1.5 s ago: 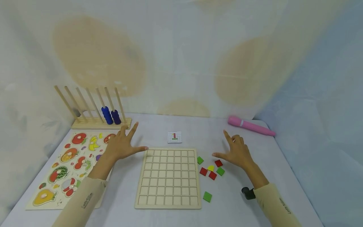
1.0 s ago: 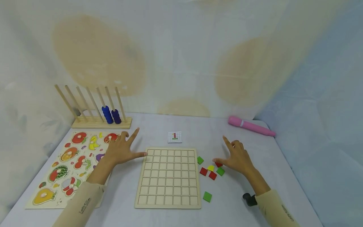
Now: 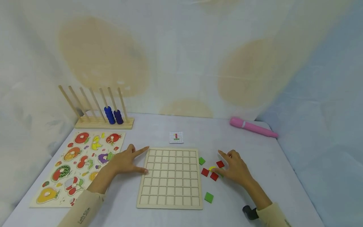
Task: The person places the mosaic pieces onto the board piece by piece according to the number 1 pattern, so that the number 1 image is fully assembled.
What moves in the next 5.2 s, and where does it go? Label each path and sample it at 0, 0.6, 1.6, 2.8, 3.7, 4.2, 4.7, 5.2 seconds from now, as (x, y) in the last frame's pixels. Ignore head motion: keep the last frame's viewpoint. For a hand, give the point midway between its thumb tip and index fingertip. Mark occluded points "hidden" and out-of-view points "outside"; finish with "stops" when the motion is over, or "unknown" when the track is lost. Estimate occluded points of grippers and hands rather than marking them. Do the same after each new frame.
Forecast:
yellow triangular mosaic piece: (212, 168) (212, 168) (211, 168) (186, 161) (171, 158) (166, 159) stops
right hand: (216, 161) (214, 168) (215, 169) (189, 161) (174, 159) (169, 159) (168, 160) (172, 160)

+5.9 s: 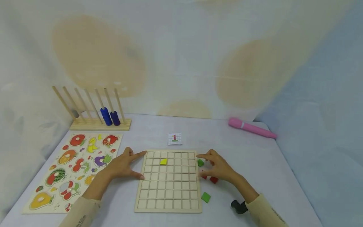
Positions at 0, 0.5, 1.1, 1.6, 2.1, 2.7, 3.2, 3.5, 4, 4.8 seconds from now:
red square mosaic piece: (204, 177) (204, 177) (204, 174) (203, 174) (198, 169) (186, 165) (178, 161) (174, 160) (171, 161) (171, 162)
right hand: (198, 166) (203, 175) (204, 176) (204, 175) (199, 171) (187, 166) (179, 161) (174, 161) stops

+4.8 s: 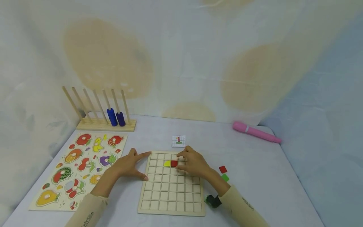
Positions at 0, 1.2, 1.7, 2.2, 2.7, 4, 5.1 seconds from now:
red square mosaic piece: (223, 170) (223, 170) (223, 170) (223, 170) (224, 170) (210, 169) (191, 168)
right hand: (177, 162) (217, 166) (225, 167) (225, 167) (225, 171) (211, 170) (192, 170)

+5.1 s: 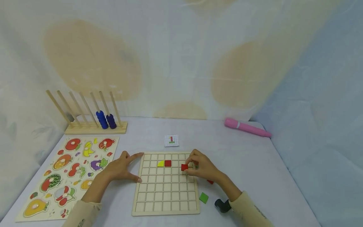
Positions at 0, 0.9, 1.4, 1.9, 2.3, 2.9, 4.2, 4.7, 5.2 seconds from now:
red square mosaic piece: (184, 167) (170, 168) (167, 171) stops
red square mosaic piece: (210, 182) (210, 182) (210, 182) (210, 182) (210, 182) (210, 182) (213, 180) (208, 177) (195, 176)
right hand: (186, 169) (171, 170) (169, 172) (176, 168) (189, 171) (206, 174) (213, 182) (208, 179) (196, 178)

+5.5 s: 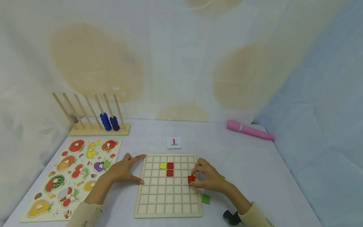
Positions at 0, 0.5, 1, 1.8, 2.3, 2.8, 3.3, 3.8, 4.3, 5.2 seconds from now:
red square mosaic piece: (191, 180) (179, 181) (172, 179) stops
green square mosaic piece: (200, 166) (200, 166) (200, 166) (200, 166) (200, 166) (200, 166) (200, 166) (201, 168) (203, 169) (183, 179)
right hand: (191, 181) (179, 182) (172, 181) (172, 180) (192, 171) (201, 166) (200, 167) (202, 170) (204, 170) (184, 180)

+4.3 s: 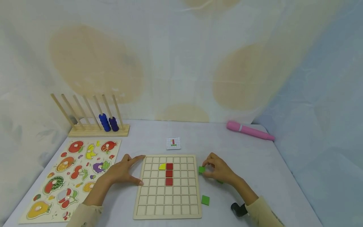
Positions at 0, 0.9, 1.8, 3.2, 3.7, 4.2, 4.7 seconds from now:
green square mosaic piece: (202, 170) (182, 180) (162, 189) stops
green square mosaic piece: (220, 182) (220, 182) (220, 182) (220, 182) (220, 182) (220, 178) (212, 179)
right hand: (203, 171) (183, 181) (164, 190) (211, 175) (220, 178) (222, 179) (213, 181)

